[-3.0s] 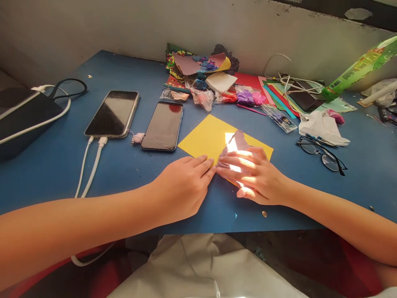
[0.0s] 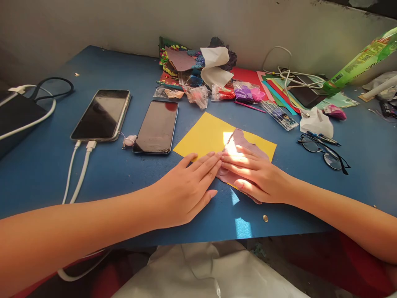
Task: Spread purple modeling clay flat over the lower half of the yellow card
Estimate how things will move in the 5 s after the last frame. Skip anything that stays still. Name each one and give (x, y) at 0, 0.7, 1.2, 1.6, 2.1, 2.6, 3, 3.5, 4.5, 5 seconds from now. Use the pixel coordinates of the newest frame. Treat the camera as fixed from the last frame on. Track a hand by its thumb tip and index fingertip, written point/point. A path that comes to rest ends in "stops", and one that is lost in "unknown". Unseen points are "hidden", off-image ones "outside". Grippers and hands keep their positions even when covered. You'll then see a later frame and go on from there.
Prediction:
yellow card: (223, 150) (230, 149) (233, 148) (231, 150) (231, 149) (231, 147) (232, 150) (231, 152) (220, 163) (218, 161)
purple modeling clay: (243, 163) (247, 158) (249, 156) (248, 160) (248, 161) (248, 161) (247, 163) (248, 164) (241, 177) (235, 175)
left hand: (218, 191)/(223, 165) (217, 192)/(225, 167) (217, 193)/(223, 167) (217, 194)/(223, 168) (214, 194)/(225, 167) (213, 194)/(225, 167) (217, 193)/(225, 167) (217, 195)/(225, 167) (213, 180)/(220, 176) (209, 175)/(217, 159)
right hand: (237, 181)/(219, 167) (244, 187)/(226, 179) (247, 192)/(230, 185) (253, 192)/(235, 187) (263, 195)/(244, 189) (273, 201)/(251, 191) (280, 208)/(259, 195) (286, 216)/(266, 199) (238, 178)/(228, 167) (228, 189)/(215, 167)

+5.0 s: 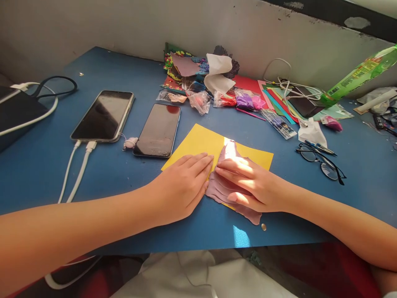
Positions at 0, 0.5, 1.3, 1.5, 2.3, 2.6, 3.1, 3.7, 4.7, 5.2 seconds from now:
left hand: (209, 181)/(217, 165) (209, 182)/(216, 165) (210, 183)/(219, 165) (210, 184)/(218, 165) (209, 188)/(221, 168) (211, 187)/(220, 169) (212, 186)/(221, 168) (217, 190)/(220, 168) (216, 188)/(221, 167) (221, 189)/(223, 162)
right hand: (228, 196)/(215, 173) (225, 201)/(215, 177) (237, 193)/(224, 185) (236, 195)/(223, 178) (230, 199)/(221, 183) (231, 197)/(226, 190) (241, 184)/(233, 180) (228, 180)/(217, 168) (232, 187)/(219, 174) (236, 189)/(228, 180)

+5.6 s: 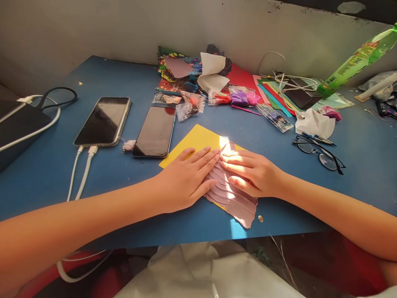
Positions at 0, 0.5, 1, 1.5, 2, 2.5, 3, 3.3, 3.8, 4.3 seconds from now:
left hand: (217, 180)/(220, 156) (217, 178)/(221, 156) (220, 170)/(220, 151) (224, 175)/(222, 148) (225, 176)/(221, 148) (225, 175)/(222, 148) (225, 177)/(222, 151) (225, 178)/(220, 149) (225, 179)/(224, 153) (223, 188)/(224, 157)
right hand: (231, 177)/(220, 169) (235, 172)/(225, 171) (229, 166)/(218, 156) (232, 167)/(222, 162) (235, 166)/(225, 160) (233, 163)/(222, 158) (235, 166)/(222, 162) (229, 176)/(218, 165) (236, 171)/(224, 169) (243, 171)/(228, 168)

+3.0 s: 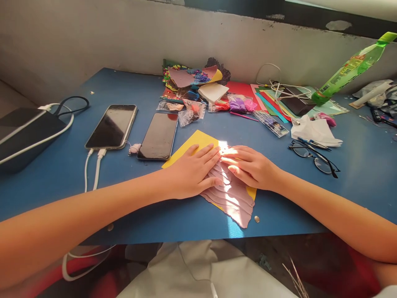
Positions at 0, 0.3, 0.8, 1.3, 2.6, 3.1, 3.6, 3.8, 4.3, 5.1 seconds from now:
yellow card: (214, 170) (214, 169) (213, 169) (214, 170) (213, 168) (218, 177) (223, 179) (224, 177) (220, 177) (220, 176)
purple modeling clay: (229, 185) (228, 184) (229, 183) (230, 183) (229, 183) (227, 198) (219, 201) stops
left hand: (223, 179)/(221, 155) (223, 180)/(219, 153) (223, 181)/(223, 156) (221, 189)/(223, 160) (221, 189)/(220, 158) (211, 192)/(229, 169) (199, 161)/(216, 151) (199, 164)/(218, 161) (199, 169)/(222, 172) (197, 179)/(225, 177)
right hand: (232, 168)/(220, 165) (226, 177)/(217, 167) (234, 173)/(222, 171) (240, 173)/(225, 170) (237, 204)/(225, 189) (269, 207)/(249, 188) (229, 179)/(211, 169) (230, 183)/(212, 171) (232, 191)/(211, 172) (236, 199)/(216, 182)

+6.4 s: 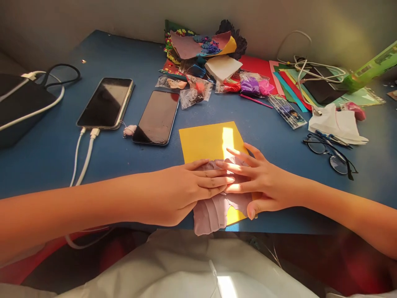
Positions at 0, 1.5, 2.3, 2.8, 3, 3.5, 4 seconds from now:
yellow card: (219, 168) (226, 169) (225, 165) (222, 164) (221, 160) (223, 163) (225, 160)
purple modeling clay: (218, 194) (210, 187) (210, 186) (210, 185) (212, 181) (206, 180) (209, 178)
left hand: (200, 200)/(231, 193) (194, 155)/(216, 151) (192, 168)/(223, 163) (186, 180)/(216, 167) (187, 177)/(211, 163) (185, 169)/(207, 161) (189, 154)/(212, 149)
right hand: (242, 218)/(221, 191) (221, 176)/(202, 155) (220, 184)/(203, 168) (227, 192)/(205, 173) (223, 173)/(204, 158) (222, 186)/(203, 161) (219, 171)/(201, 151)

